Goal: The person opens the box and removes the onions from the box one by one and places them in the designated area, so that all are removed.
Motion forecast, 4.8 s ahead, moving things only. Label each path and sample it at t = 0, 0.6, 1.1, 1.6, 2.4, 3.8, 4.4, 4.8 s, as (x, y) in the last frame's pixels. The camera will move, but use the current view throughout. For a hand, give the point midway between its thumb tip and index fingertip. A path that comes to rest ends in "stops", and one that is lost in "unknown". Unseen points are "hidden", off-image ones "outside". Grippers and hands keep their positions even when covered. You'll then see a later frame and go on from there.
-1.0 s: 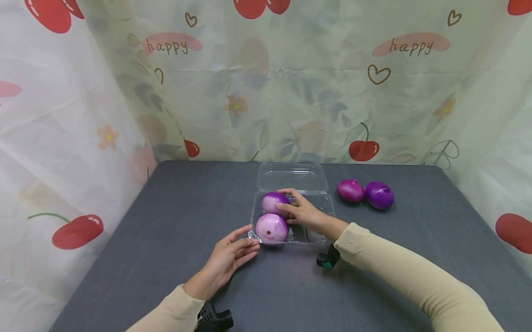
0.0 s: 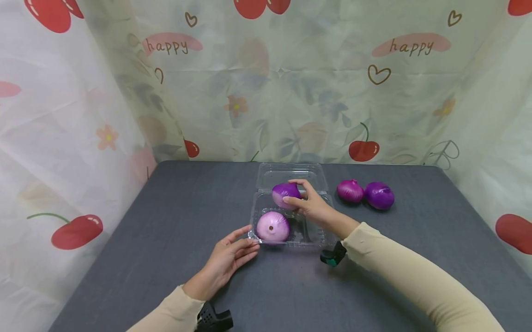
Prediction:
dark purple onion: (286, 196) (308, 180) (342, 168) (357, 180) (356, 210) stops
right hand: (286, 189) (306, 178) (337, 166) (350, 176) (349, 208) stops

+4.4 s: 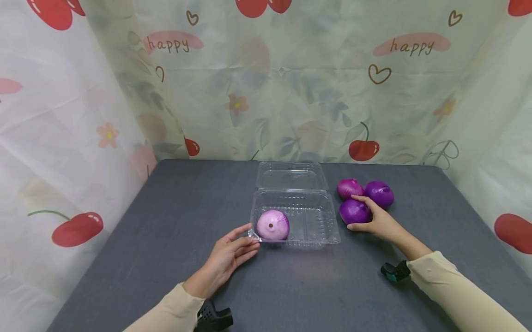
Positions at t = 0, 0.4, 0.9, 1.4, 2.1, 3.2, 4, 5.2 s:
purple onion with pale pink end: (273, 225) (273, 225) (273, 225) (273, 225) (273, 225) (273, 225) (273, 225) (298, 198)

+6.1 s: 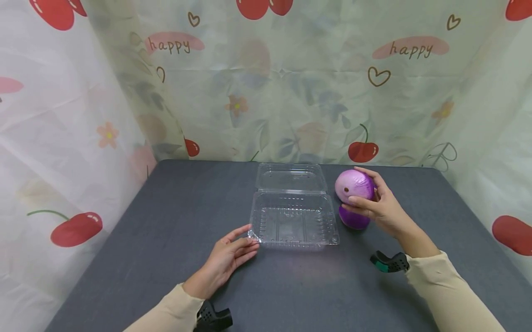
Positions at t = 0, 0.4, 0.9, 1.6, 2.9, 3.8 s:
purple onion with pale pink end: (354, 187) (372, 191) (384, 196) (392, 208) (389, 220) (388, 220)
right hand: (349, 182) (374, 177) (383, 186) (384, 201) (380, 213) (379, 212)

